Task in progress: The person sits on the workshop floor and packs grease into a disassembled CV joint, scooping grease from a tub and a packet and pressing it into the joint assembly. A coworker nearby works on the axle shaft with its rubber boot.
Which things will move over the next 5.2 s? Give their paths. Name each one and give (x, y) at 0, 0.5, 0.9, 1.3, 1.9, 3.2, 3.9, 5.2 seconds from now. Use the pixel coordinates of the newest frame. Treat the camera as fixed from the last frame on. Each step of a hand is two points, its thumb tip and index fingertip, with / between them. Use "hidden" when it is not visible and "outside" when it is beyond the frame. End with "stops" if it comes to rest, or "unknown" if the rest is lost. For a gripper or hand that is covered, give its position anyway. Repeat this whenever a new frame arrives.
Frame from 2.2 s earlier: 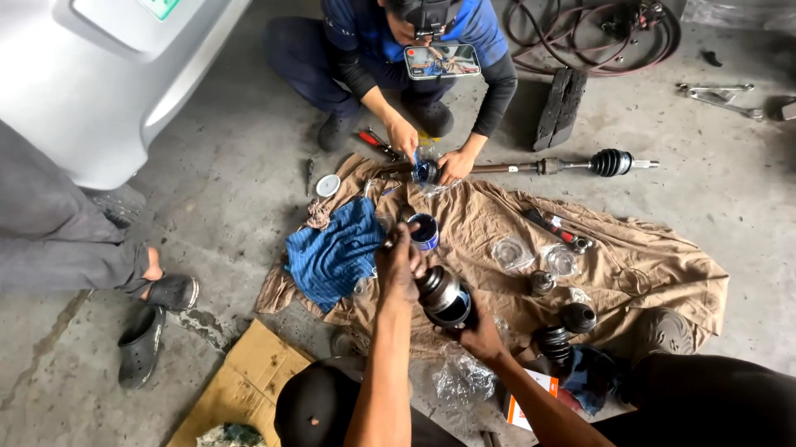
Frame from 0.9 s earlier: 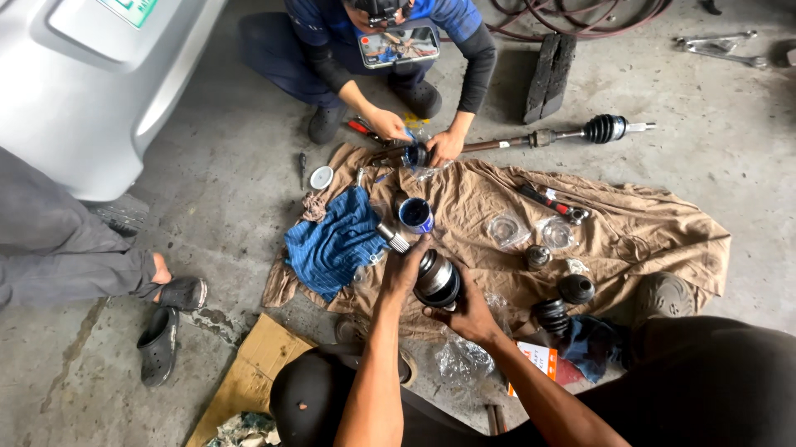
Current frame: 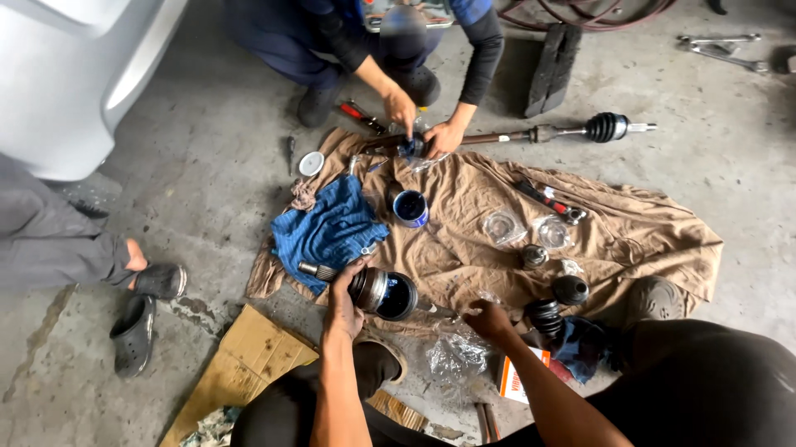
metal CV joint with splined stub: (373, 291) (387, 278) (402, 290) (397, 311) (392, 306) (421, 310) (380, 302) (372, 323)
orange and white boot kit box: (522, 375) (527, 369) (511, 372) (512, 382) (502, 363) (490, 357) (475, 320) (475, 301)
left hand: (357, 264)/(369, 257) (366, 250)/(380, 246) (387, 262)/(394, 245) (388, 285)/(394, 262) (375, 281)/(385, 262) (419, 277)/(424, 267) (358, 275)/(370, 262) (367, 296)/(349, 257)
right hand: (463, 317)/(471, 305) (515, 372)/(519, 368) (531, 361)/(540, 356) (503, 371)/(547, 356) (532, 368)/(531, 357) (523, 357)/(527, 346) (532, 308)/(541, 300) (494, 330)/(490, 323)

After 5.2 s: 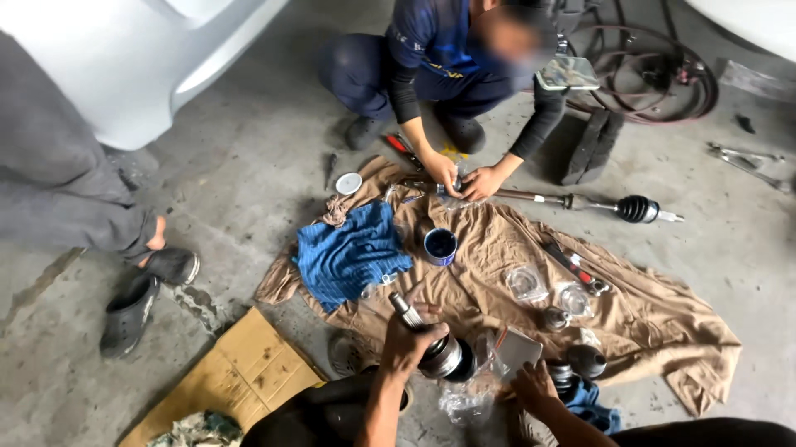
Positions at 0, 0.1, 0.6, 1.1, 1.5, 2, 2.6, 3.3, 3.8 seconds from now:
metal CV joint with splined stub: (438, 353) (437, 354) (458, 373) (490, 370) (489, 369) (488, 364) (484, 364) (495, 368) (491, 365)
orange and white boot kit box: (514, 354) (508, 356) (555, 371) (566, 368) (565, 365) (570, 359) (599, 341) (573, 375) (563, 320)
torn orange and white cardboard piece: hidden hidden hidden hidden hidden hidden hidden (595, 299) (599, 273)
left hand: (443, 324)/(420, 285) (445, 312)/(429, 277) (499, 338)/(497, 299) (539, 328)/(531, 322) (533, 327)/(529, 323) (529, 333)/(523, 324) (523, 326)/(516, 278) (551, 336)/(530, 274) (546, 324)/(528, 277)
right hand: (517, 389)/(513, 381) (518, 384)/(517, 381) (530, 341)/(519, 329) (547, 328)/(546, 321) (544, 334)/(544, 327) (547, 356)/(534, 317) (589, 336)/(591, 325) (614, 276)/(611, 273) (609, 259)/(610, 256)

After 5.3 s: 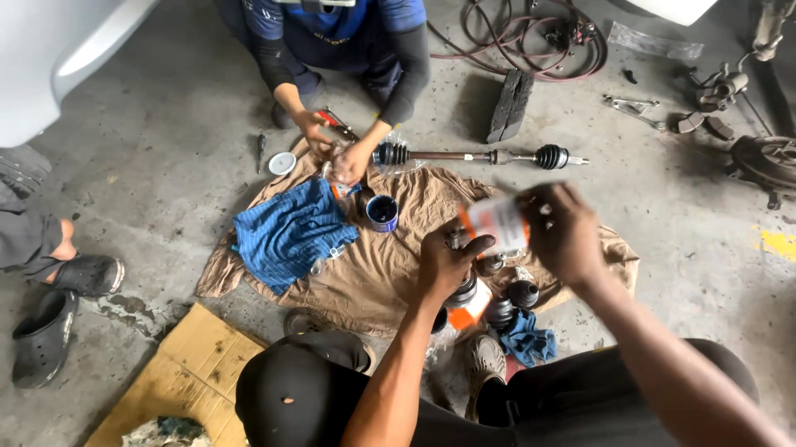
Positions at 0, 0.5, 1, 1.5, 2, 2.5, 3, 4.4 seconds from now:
metal CV joint with splined stub: (458, 289) (424, 304) (434, 300) (430, 299) (439, 306) stops
torn orange and white cardboard piece: (496, 226) (470, 234) (466, 241) (464, 237) (461, 245) (481, 264) (478, 261) (472, 257)
left hand: (486, 243)/(475, 220) (441, 240)/(433, 251) (456, 243)/(452, 239) (448, 240)/(437, 232) (463, 250)/(449, 222) (469, 255)/(467, 246) (471, 254)/(466, 252) (468, 248)/(466, 251)
right hand: (525, 205)/(525, 197) (513, 231)/(522, 227) (471, 243)/(482, 214) (488, 247)/(487, 237) (462, 257)/(469, 237) (464, 247)/(456, 240) (482, 234)/(477, 224) (473, 233)/(474, 234)

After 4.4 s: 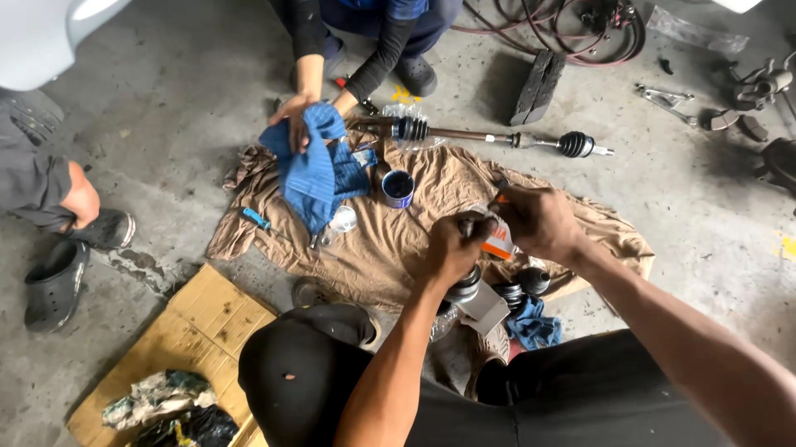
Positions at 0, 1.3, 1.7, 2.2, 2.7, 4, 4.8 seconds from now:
metal CV joint with splined stub: (463, 284) (447, 255) (446, 261) (443, 263) (446, 270) (433, 291) (418, 299)
torn orange and white cardboard piece: (496, 233) (458, 320) (462, 318) (458, 321) (465, 327) (467, 338) (478, 278)
left hand: (492, 224)/(489, 227) (454, 196)/(451, 190) (455, 198)/(452, 192) (444, 200)/(442, 197) (454, 232)/(441, 254) (421, 251)/(433, 260) (398, 265)/(421, 273)
right hand: (500, 209)/(500, 210) (445, 308)/(440, 287) (449, 298)/(445, 273) (447, 298)/(453, 262) (455, 304)/(454, 264) (465, 318)/(448, 284) (486, 276)/(481, 273)

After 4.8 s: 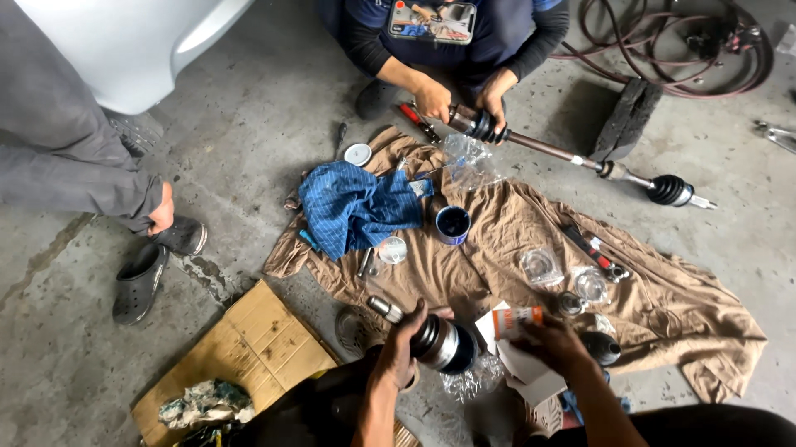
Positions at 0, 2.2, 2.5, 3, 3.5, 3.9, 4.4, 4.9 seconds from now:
metal CV joint with splined stub: (438, 343) (398, 372) (382, 308) (419, 337) (432, 359) (453, 362) (455, 372) (444, 376)
torn orange and white cardboard piece: (516, 322) (458, 254) (460, 245) (437, 269) (502, 233) (566, 227) (525, 248) (542, 232)
left hand: (420, 306)/(446, 315) (384, 369)/(404, 353) (374, 310)/(379, 291) (415, 316)/(430, 309) (423, 332)/(441, 324) (443, 333)/(456, 321) (457, 350)/(462, 336) (441, 352)/(450, 338)
right hand: (525, 322)/(520, 316) (461, 241)/(460, 238) (471, 239)/(466, 238) (446, 266)/(437, 263) (509, 229)/(510, 213) (572, 233)/(575, 220) (540, 241)/(542, 216) (551, 232)/(559, 218)

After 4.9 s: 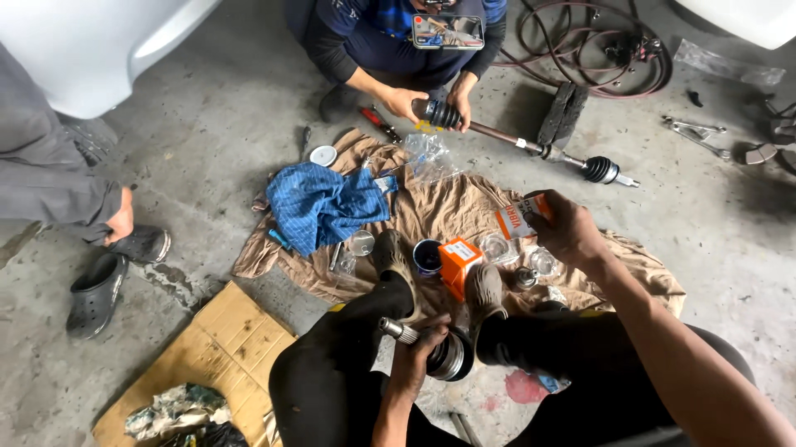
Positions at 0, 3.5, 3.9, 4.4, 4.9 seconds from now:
metal CV joint with splined stub: (444, 353) (447, 381) (438, 326) (431, 310) (432, 303)
torn orange and white cardboard piece: (521, 217) (454, 260) (490, 242) (486, 337) (468, 333)
left hand: (441, 330)/(445, 318) (448, 375)/(448, 358) (425, 300)/(428, 285) (423, 282)/(424, 272) (423, 278)/(422, 266)
right hand: (530, 216)/(535, 205) (453, 260)/(452, 260) (503, 255)/(496, 253) (507, 350)/(483, 332) (495, 347)/(467, 334)

